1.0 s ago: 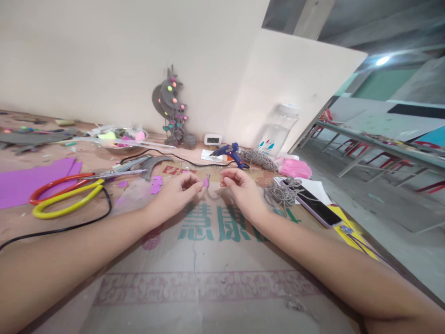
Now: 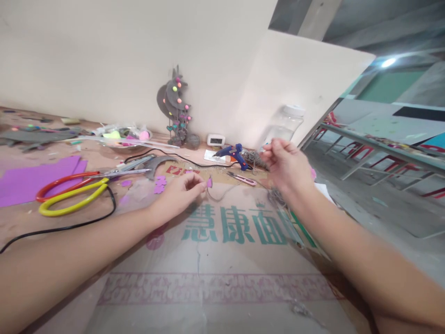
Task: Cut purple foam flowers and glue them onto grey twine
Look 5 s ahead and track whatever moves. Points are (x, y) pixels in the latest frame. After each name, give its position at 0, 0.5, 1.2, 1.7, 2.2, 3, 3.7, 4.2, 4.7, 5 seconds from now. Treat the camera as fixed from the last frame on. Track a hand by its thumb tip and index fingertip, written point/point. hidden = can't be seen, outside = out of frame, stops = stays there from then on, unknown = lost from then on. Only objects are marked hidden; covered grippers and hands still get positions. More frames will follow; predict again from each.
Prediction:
purple foam flower on grey twine: (209, 184) (211, 184) (212, 186) (214, 189) (214, 192) (214, 192) (215, 194) (215, 189) (211, 186) (211, 185)
left hand: (206, 185)/(203, 191) (208, 185)/(204, 192) (209, 188)/(206, 194) (211, 191)/(207, 196) (211, 193)/(208, 199) (211, 192)/(208, 197) (212, 193)/(208, 200) (213, 193)/(214, 195) (208, 189)/(206, 195) (208, 188)/(206, 194)
right hand: (275, 137)/(277, 143) (231, 177)/(229, 176) (225, 183)/(223, 187) (217, 192)/(215, 194) (216, 193)/(216, 195) (223, 182)/(221, 196) (221, 188)/(216, 186) (219, 189)/(219, 194) (218, 190)/(221, 195) (221, 186)/(220, 194)

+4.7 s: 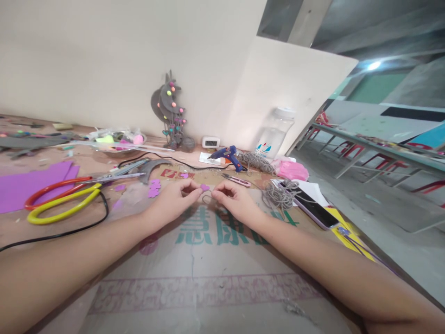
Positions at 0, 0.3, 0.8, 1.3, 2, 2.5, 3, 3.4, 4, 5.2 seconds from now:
blue hot glue gun: (228, 155) (228, 155) (228, 155) (229, 154) (244, 147) (239, 186) (235, 194) stops
right hand: (212, 192)/(215, 197) (215, 188)/(214, 195) (248, 160)/(246, 163) (237, 152)/(238, 155) (236, 156)/(236, 156) (233, 195)/(236, 195) (228, 201)/(235, 201) (227, 201)/(235, 201) (228, 199)/(231, 196) (228, 199)/(230, 195)

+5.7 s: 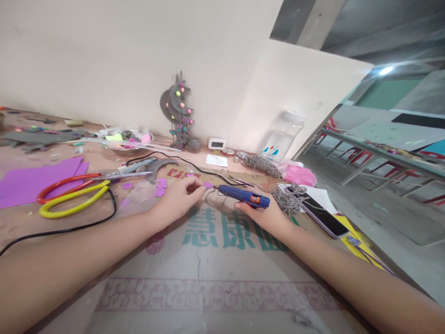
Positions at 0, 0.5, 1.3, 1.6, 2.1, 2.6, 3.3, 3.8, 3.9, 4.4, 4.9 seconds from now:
purple foam flower on grey twine: (209, 186) (209, 185) (210, 186) (209, 184) (212, 191) (214, 197) (213, 189) (212, 192) (213, 192) (216, 192) (211, 198)
blue hot glue gun: (243, 196) (255, 149) (236, 156) stops
left hand: (205, 188)/(203, 194) (206, 188)/(204, 193) (206, 188)/(203, 195) (207, 186)/(204, 193) (207, 192)/(205, 199) (210, 200)/(207, 207) (210, 191)/(207, 199) (212, 198)/(211, 201) (209, 198)/(212, 194) (202, 184)/(198, 177) (212, 192)/(212, 196)
right hand: (235, 202)/(236, 196) (249, 155)/(249, 158) (248, 156)/(251, 153) (223, 186)/(223, 178) (224, 188)/(223, 190) (222, 190)/(218, 189) (214, 193)/(212, 195) (216, 193)/(215, 195) (216, 194)/(215, 196) (220, 192)/(219, 195) (215, 198)/(216, 201)

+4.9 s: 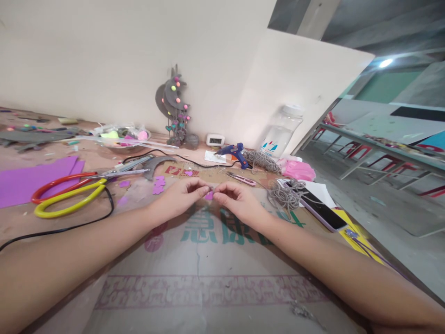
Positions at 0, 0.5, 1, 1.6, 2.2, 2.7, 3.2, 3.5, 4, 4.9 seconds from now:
left hand: (210, 188)/(211, 192) (210, 188)/(202, 200) (209, 191)/(206, 200) (212, 196)/(210, 203) (210, 199)/(209, 205) stops
right hand: (214, 195)/(214, 198) (218, 189)/(216, 193) (219, 186)/(218, 194) (218, 188)/(217, 195) (215, 193)/(213, 191) (227, 176)/(230, 187) (215, 192)/(213, 192) (215, 194)/(214, 194) (218, 187)/(215, 184) (225, 179)/(225, 188)

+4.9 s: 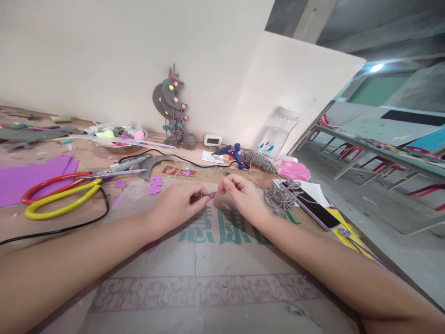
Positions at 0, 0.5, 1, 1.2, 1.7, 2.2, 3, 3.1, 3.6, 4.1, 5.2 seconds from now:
purple foam flower on grey twine: (212, 195) (215, 204) (216, 206) (216, 204) (217, 205) (212, 191) (213, 194) stops
pink utility knife: (235, 177) (234, 177) (243, 167) (245, 162) (249, 186) stops
left hand: (207, 199)/(205, 204) (210, 205)/(208, 207) (212, 209)/(208, 210) (211, 207)/(209, 208) (210, 207)/(209, 208) (208, 196)/(208, 199) (207, 192)/(217, 188) (207, 193)/(218, 188) (208, 194)/(216, 191) (206, 188)/(205, 191) (184, 169)/(187, 180)
right hand: (223, 179)/(223, 188) (238, 179)/(234, 175) (253, 169)/(243, 165) (255, 159)/(246, 162) (240, 166)/(247, 178) (215, 194)/(212, 192) (217, 194)/(214, 195) stops

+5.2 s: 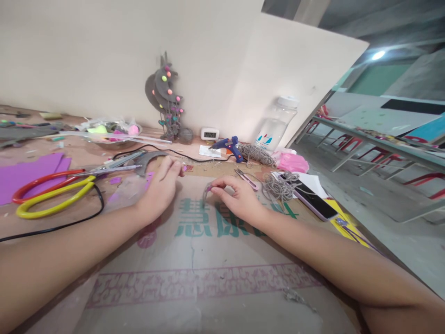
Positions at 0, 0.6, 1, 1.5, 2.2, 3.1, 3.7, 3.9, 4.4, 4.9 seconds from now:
left hand: (179, 163)/(182, 174) (195, 174)/(192, 174) (202, 183)/(206, 182) (206, 189)/(206, 192) (212, 197)/(208, 198) (207, 190)/(205, 198) (205, 194)/(206, 199) (206, 195)/(206, 201) (201, 185)/(200, 192) (203, 187)/(200, 194)
right hand: (213, 188)/(210, 191) (217, 183)/(217, 187) (214, 187)/(213, 191) (212, 190)/(210, 193) (215, 185)/(214, 191) (213, 187)/(213, 192) (211, 190)/(211, 196) (212, 189)/(211, 188) (215, 184)/(212, 175) (214, 186)/(211, 187)

